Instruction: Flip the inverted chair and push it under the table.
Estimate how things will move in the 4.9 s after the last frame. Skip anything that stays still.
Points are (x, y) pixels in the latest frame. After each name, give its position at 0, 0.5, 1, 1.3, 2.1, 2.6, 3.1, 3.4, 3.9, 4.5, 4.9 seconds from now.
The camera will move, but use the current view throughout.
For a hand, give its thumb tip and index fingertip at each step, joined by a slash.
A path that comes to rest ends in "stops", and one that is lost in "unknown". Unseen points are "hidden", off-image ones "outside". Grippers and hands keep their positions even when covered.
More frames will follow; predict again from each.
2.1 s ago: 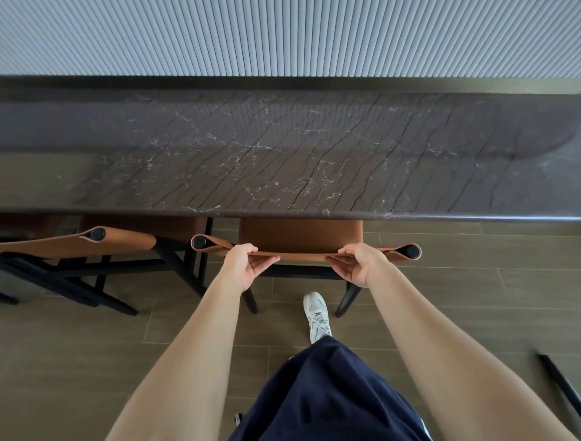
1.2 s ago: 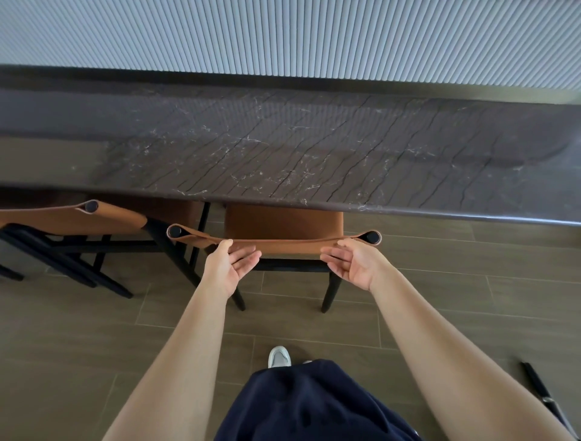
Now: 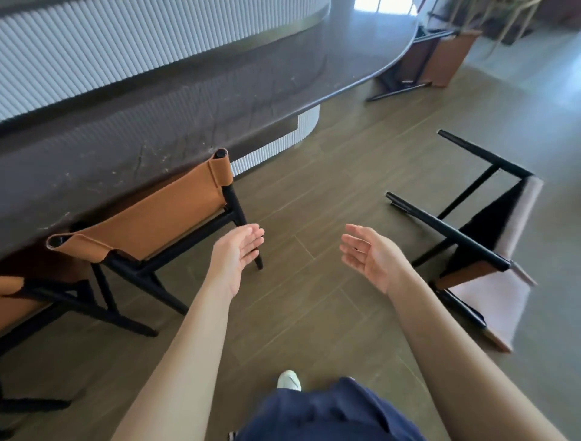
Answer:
left hand: (248, 230)/(259, 227) (448, 298)/(455, 291) outside outside outside outside outside outside outside outside (546, 292)/(545, 289)
right hand: (351, 230)/(343, 229) (569, 336)/(545, 323) outside outside outside outside outside outside outside outside (546, 284)/(543, 285)

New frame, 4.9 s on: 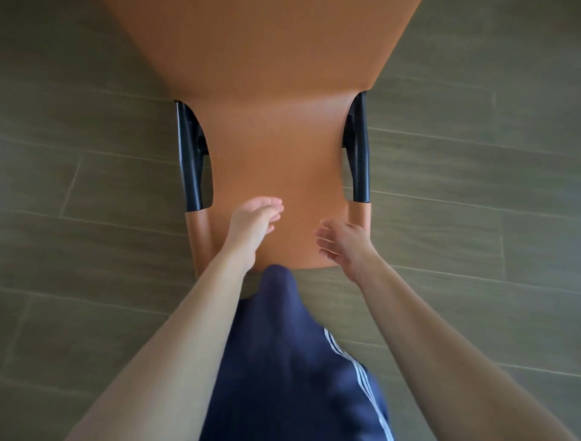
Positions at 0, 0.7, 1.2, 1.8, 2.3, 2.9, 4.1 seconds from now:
tan leather chair with black legs: (272, 105) (272, 105) (272, 105) (272, 105) (285, 111) (270, 4) outside
left hand: (276, 209)/(283, 203) (277, 224)/(283, 220) (273, 244)/(281, 242) (267, 257)/(275, 242) (257, 266)/(268, 231) (196, 162)/(219, 91) unknown
right hand: (323, 223)/(320, 224) (305, 233)/(300, 233) (310, 266)/(305, 270) (310, 260)/(301, 262) (320, 261)/(314, 258) (339, 106)/(319, 120) unknown

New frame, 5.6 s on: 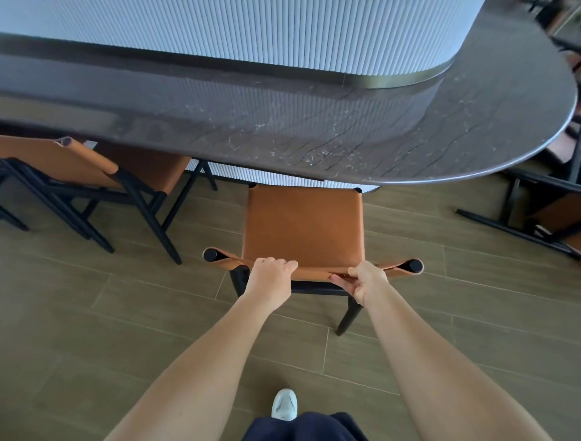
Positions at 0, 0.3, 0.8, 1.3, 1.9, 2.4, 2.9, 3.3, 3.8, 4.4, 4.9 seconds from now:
tan leather chair with black legs: (304, 246) (303, 245) (301, 244) (304, 242) (311, 235) (313, 220) (308, 199) (311, 186) (301, 172) (252, 142) (238, 148)
left hand: (281, 271)/(293, 262) (274, 272)/(296, 255) (286, 264)/(296, 243) (265, 246)/(264, 260) (281, 246)/(274, 249) (279, 224)/(276, 225) (280, 180)/(281, 182) (278, 159)/(280, 162) (264, 145)/(262, 145) (217, 111)/(219, 104) (205, 125)/(209, 123)
right hand: (347, 276)/(346, 270) (346, 276)/(344, 270) (346, 266)/(351, 274) (356, 253)/(354, 264) (348, 257)/(352, 253) (346, 233)/(350, 230) (348, 185)/(351, 185) (349, 166)/(349, 165) (338, 149)/(343, 144) (291, 117)/(299, 111) (275, 137)/(282, 134)

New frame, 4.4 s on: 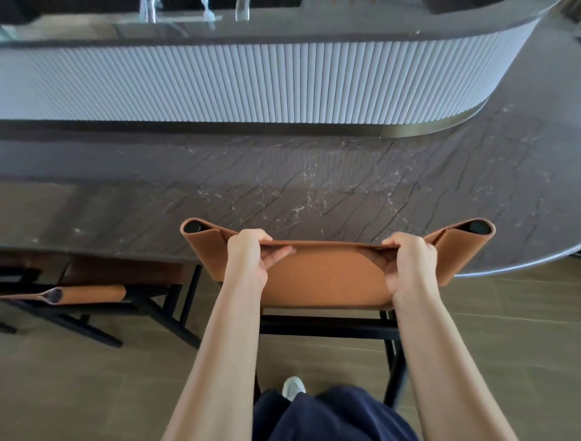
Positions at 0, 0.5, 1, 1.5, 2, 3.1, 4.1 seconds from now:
tan leather chair with black legs: (327, 282) (306, 283) (305, 288) (304, 297) (306, 308) (296, 303) (296, 303)
left hand: (271, 244)/(273, 234) (250, 254)/(251, 246) (253, 254)/(255, 247) (253, 272)/(253, 262) (250, 293)/(248, 283) (257, 319)/(254, 313) (254, 304)/(254, 308)
right hand: (381, 243)/(391, 234) (352, 262)/(363, 259) (353, 264)/(360, 264) (350, 283)/(352, 278) (349, 306)/(353, 302) (349, 321)/(355, 311) (360, 309)/(353, 312)

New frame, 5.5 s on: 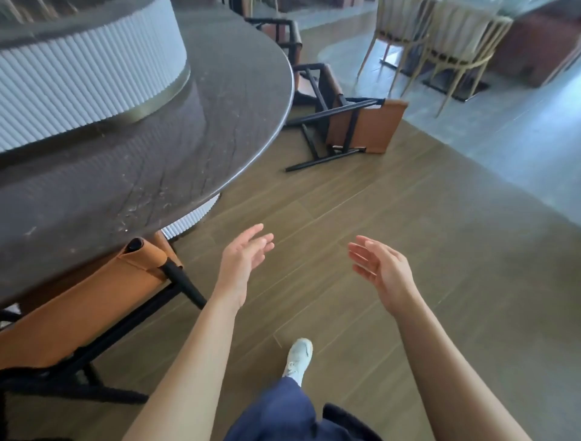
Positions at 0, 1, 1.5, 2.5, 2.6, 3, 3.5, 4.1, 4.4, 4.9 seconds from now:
tan leather chair with black legs: (345, 123) (345, 123) (345, 123) (345, 123) (345, 123) (345, 123) (345, 123) (345, 123) (345, 123) (337, 110)
left hand: (262, 240)/(265, 223) (406, 116)/(410, 111) (427, 87)/(432, 81) (439, 36)/(443, 31) (440, 33)/(444, 28) (435, 31)/(437, 29) (424, 43)/(425, 42) (414, 79)/(415, 77) (411, 97)/(406, 97) (405, 109)/(403, 107)
right hand: (365, 243)/(355, 239) (473, 146)/(465, 143) (496, 111)/(488, 106) (482, 51)/(476, 51) (481, 48)/(475, 48) (468, 42)/(463, 41) (455, 46)/(450, 46) (433, 76)/(428, 77) (417, 92)/(414, 97) (409, 106)/(405, 107)

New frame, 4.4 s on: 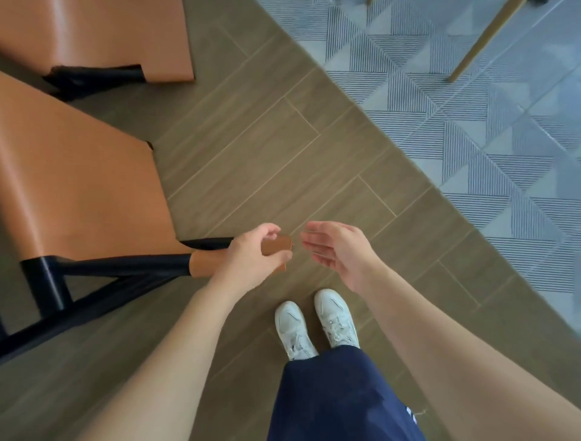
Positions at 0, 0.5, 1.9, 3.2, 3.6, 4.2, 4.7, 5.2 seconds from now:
tan leather chair with black legs: (100, 218) (105, 221) (0, 206) outside outside outside outside (26, 253)
left hand: (290, 252)/(280, 229) (281, 265)/(276, 255) outside unknown
right hand: (315, 228)/(307, 228) (299, 243)/(287, 243) (103, 140)/(90, 163) unknown

